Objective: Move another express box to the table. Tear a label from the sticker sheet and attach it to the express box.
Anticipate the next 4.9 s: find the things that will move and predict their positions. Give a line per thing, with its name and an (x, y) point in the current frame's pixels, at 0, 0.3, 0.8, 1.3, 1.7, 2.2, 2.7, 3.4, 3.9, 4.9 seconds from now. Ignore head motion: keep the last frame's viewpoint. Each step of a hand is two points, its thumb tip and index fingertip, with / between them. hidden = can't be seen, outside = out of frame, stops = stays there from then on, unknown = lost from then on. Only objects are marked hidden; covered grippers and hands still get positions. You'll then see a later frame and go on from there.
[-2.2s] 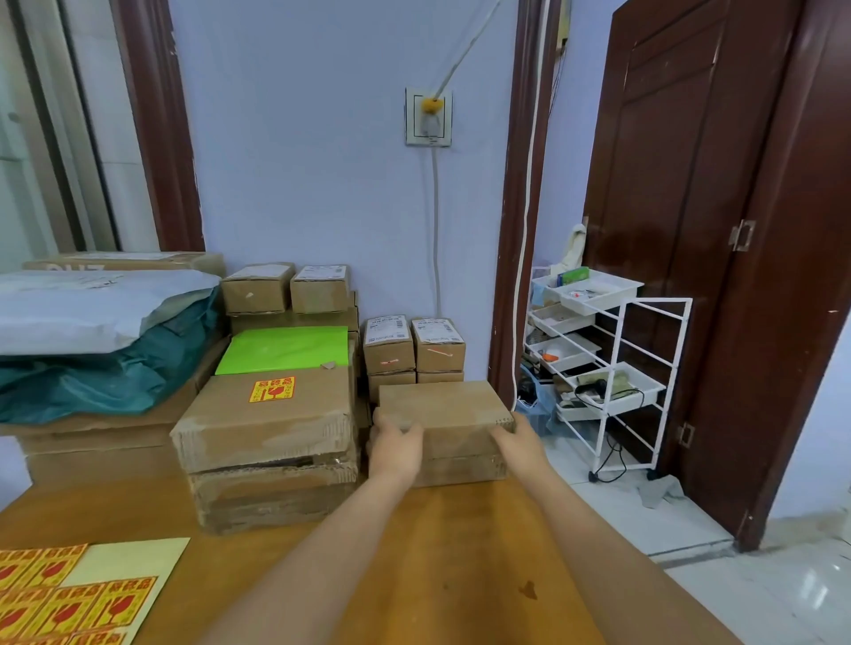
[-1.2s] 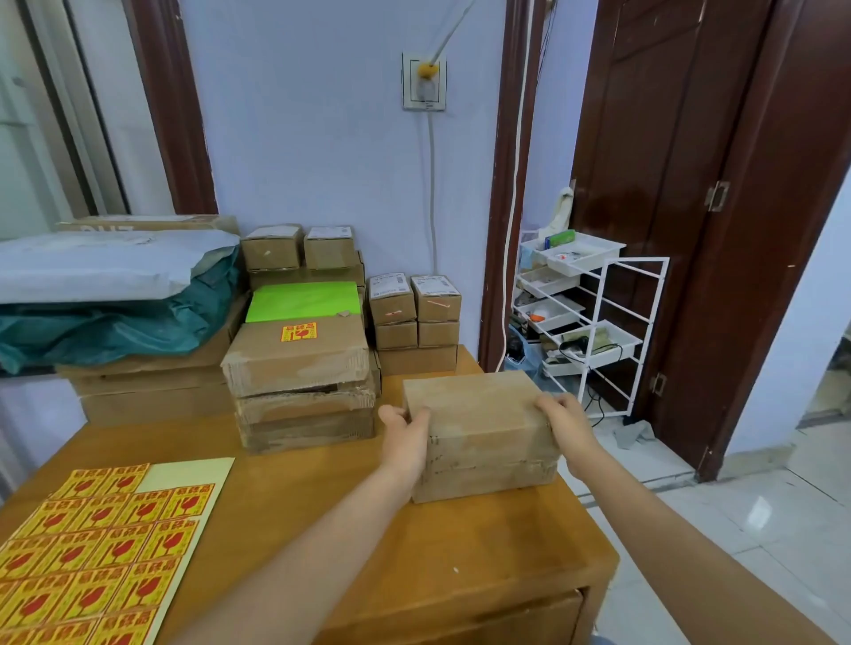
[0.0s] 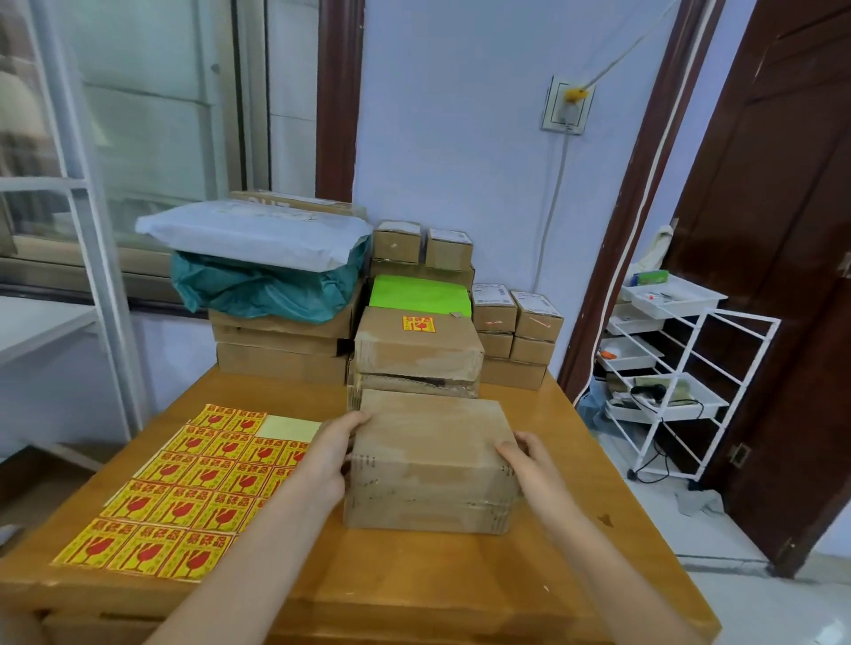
yellow and red fragile sticker: (245, 422) (245, 422) (245, 422) (245, 422) (245, 422) (246, 422) (246, 420) (255, 403) (238, 377) (445, 384)
left hand: (373, 412)/(377, 420) (360, 406)/(368, 413) (265, 405)/(267, 406) (247, 418)/(236, 402) (249, 420)/(241, 406) (249, 419)/(240, 400) (262, 424)/(237, 398) (248, 410)/(237, 398) (227, 367)/(232, 378) (432, 367)/(434, 389)
right hand: (498, 435)/(498, 431) (482, 431)/(499, 397) (299, 409)/(301, 382) (259, 425)/(268, 406) (270, 418)/(273, 403) (263, 409)/(260, 410) (272, 403)/(267, 406) (280, 391)/(273, 394) (263, 366)/(256, 352) (456, 380)/(455, 393)

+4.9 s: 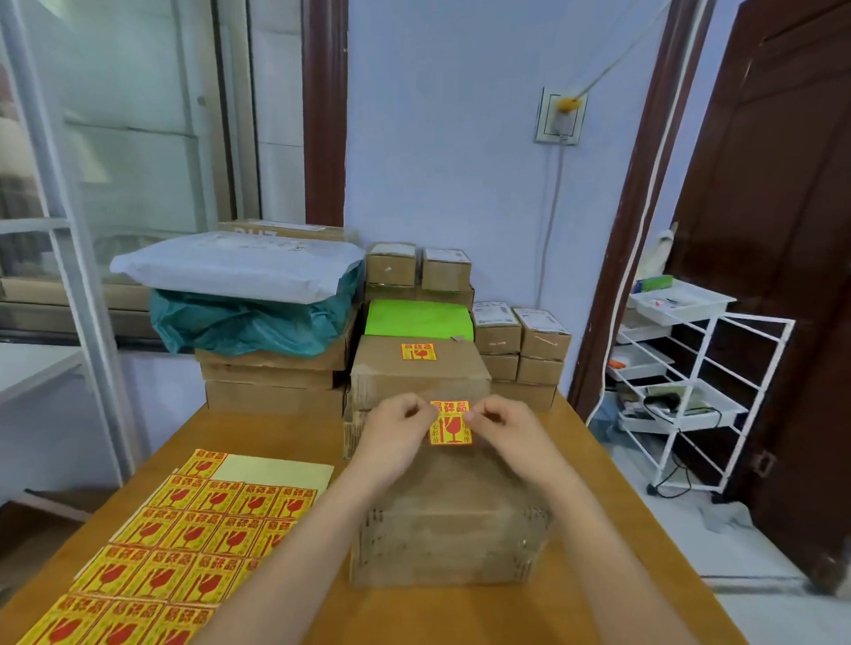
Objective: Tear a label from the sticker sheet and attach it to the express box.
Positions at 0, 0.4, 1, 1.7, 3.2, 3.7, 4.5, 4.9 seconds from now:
yellow and red fragile sticker: (449, 422) (449, 448) (447, 458) stops
left hand: (433, 402)/(438, 427) (438, 431)/(430, 454) (446, 452)/(423, 462) (447, 453)/(429, 457) (428, 449)/(425, 409) (437, 443)/(426, 412) (410, 436)/(422, 427) (364, 442)/(359, 426)
right hand: (461, 415)/(461, 431) (458, 437)/(463, 456) (450, 457)/(467, 466) (445, 462)/(464, 466) (437, 452)/(461, 439) (465, 448)/(458, 436) (490, 446)/(473, 439) (536, 461)/(527, 448)

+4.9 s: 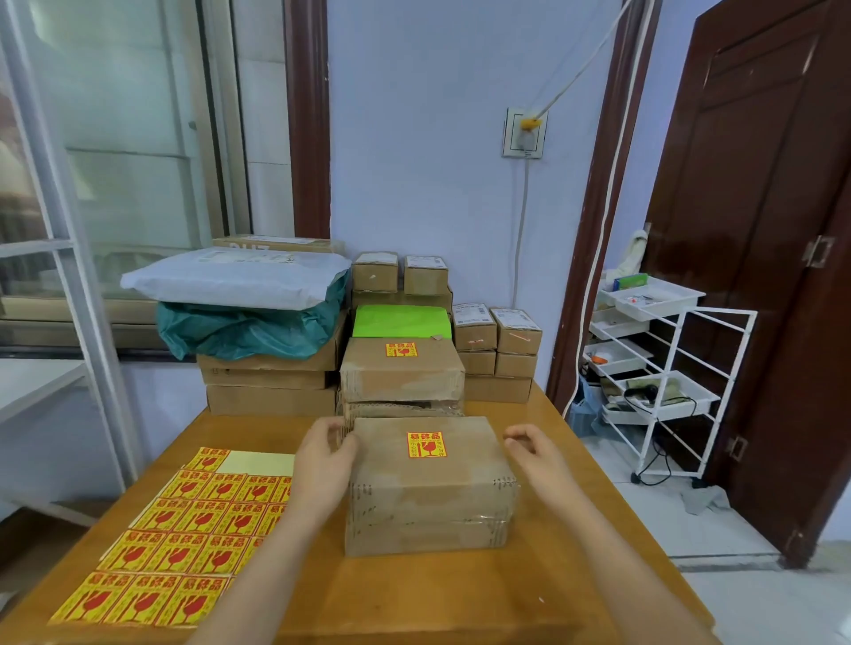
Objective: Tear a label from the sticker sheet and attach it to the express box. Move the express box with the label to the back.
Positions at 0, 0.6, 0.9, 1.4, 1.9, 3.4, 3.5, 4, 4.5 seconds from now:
large taped cardboard box: (429, 481) (450, 479) (466, 434) (451, 306) (423, 292) (408, 301) stops
yellow and red fragile sticker: (425, 444) (441, 438) (458, 392) (446, 265) (422, 261) (408, 272) stops
left hand: (354, 429)/(349, 416) (360, 440)/(370, 438) (361, 403)/(378, 389) (348, 266)/(364, 278) (359, 264)/(358, 261) (345, 341)/(343, 332) (363, 344)/(363, 339) (529, 362)/(519, 349) (512, 331)/(491, 326)
right hand: (506, 441)/(499, 430) (530, 445)/(509, 436) (558, 390)/(532, 386) (534, 271)/(532, 257) (480, 275)/(484, 267) (501, 336)/(492, 349) (507, 359)/(501, 364) (558, 375)/(556, 385) (554, 347)/(551, 351)

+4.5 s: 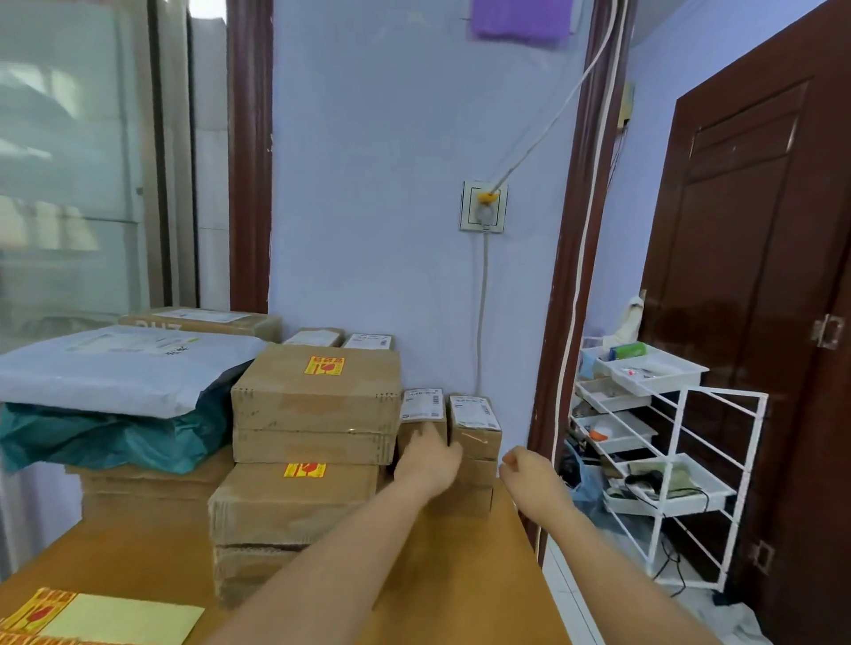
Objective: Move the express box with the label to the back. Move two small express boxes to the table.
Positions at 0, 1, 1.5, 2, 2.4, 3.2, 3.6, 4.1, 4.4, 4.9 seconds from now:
small box with white shipping label: (423, 414) (427, 409) (444, 407) (494, 431) (482, 497) outside outside outside outside outside
small box with white shipping label: (475, 424) (473, 424) (487, 419) (552, 444) (553, 507) outside outside outside outside outside
left hand: (453, 440)/(433, 428) (434, 409)/(411, 405) (444, 403)/(423, 397) (488, 422)/(458, 411) (465, 467)/(447, 480) outside outside outside outside outside
right hand: (506, 461)/(504, 464) (488, 418)/(481, 421) (503, 415)/(497, 416) (568, 452)/(567, 444) (569, 510)/(580, 511) outside outside outside outside outside

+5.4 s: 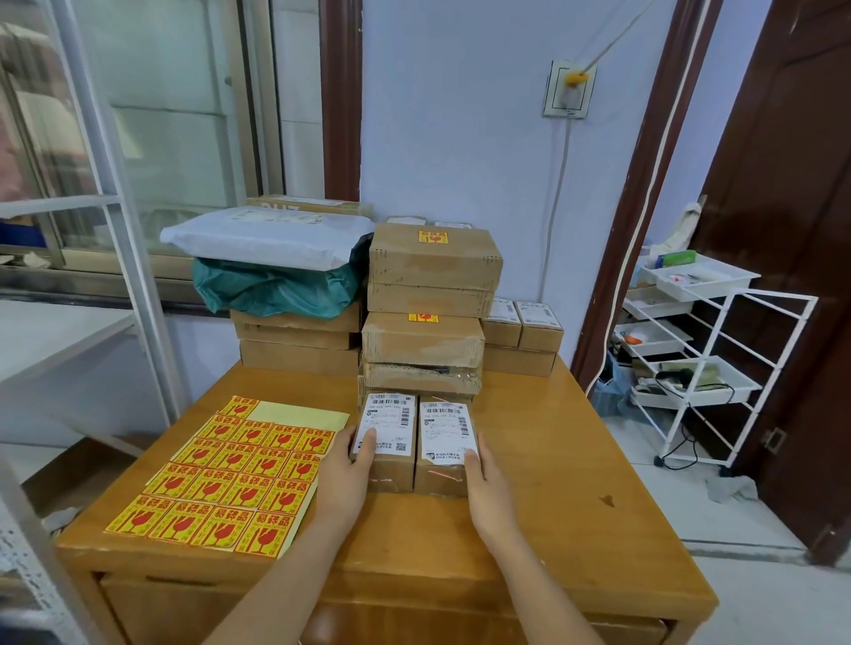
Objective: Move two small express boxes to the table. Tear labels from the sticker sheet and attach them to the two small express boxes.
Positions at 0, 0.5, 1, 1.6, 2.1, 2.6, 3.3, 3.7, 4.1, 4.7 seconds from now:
yellow and red fragile sticker: (239, 407) (239, 407) (239, 407) (239, 407) (239, 407) (243, 408) (235, 403) (229, 393) (227, 369) (335, 396)
left hand: (369, 429)/(363, 419) (366, 429)/(362, 420) (359, 419)/(342, 397) (222, 404)/(213, 394) (227, 397)/(232, 389) (231, 399)/(236, 395) (216, 387)/(223, 388) (206, 381)/(214, 383) (205, 359)/(212, 360) (318, 379)/(323, 378)
right hand: (468, 448)/(475, 428) (471, 448)/(478, 430) (468, 427)/(466, 415) (248, 417)/(253, 403) (256, 401)/(261, 381) (258, 409)/(255, 392) (249, 408)/(240, 411) (245, 413)/(235, 416) (242, 403)/(237, 398) (349, 380)/(342, 387)

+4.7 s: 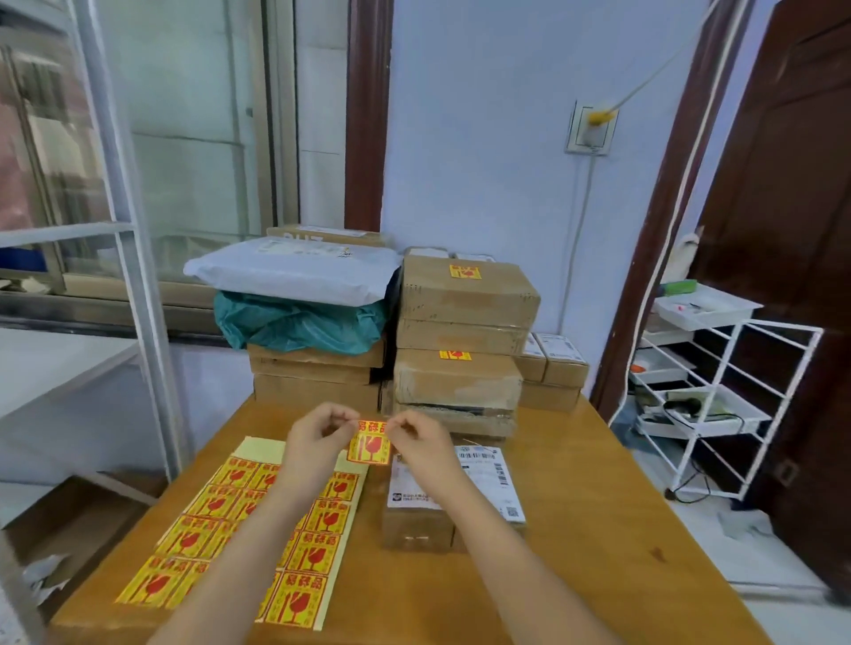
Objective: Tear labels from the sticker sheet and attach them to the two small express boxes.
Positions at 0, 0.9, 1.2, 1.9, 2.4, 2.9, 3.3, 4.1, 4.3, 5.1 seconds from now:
yellow and red fragile sticker: (370, 442) (419, 470) (419, 470) (420, 473) stops
left hand: (353, 424)/(360, 424) (405, 450)/(407, 445) (408, 457)/(409, 447) (406, 458)/(410, 450) (412, 468)/(411, 451) (411, 477)/(402, 442) (410, 469)/(400, 439) (392, 465)/(400, 443) (386, 468)/(392, 444) (317, 496)/(314, 456)
right hand: (386, 425)/(381, 434) (422, 462)/(429, 472) (419, 466)/(433, 471) (418, 468)/(431, 470) (418, 472)/(426, 468) (414, 478)/(430, 459) (421, 468)/(430, 448) (442, 463)/(430, 447) (445, 463)/(430, 447) (322, 482)/(313, 452)

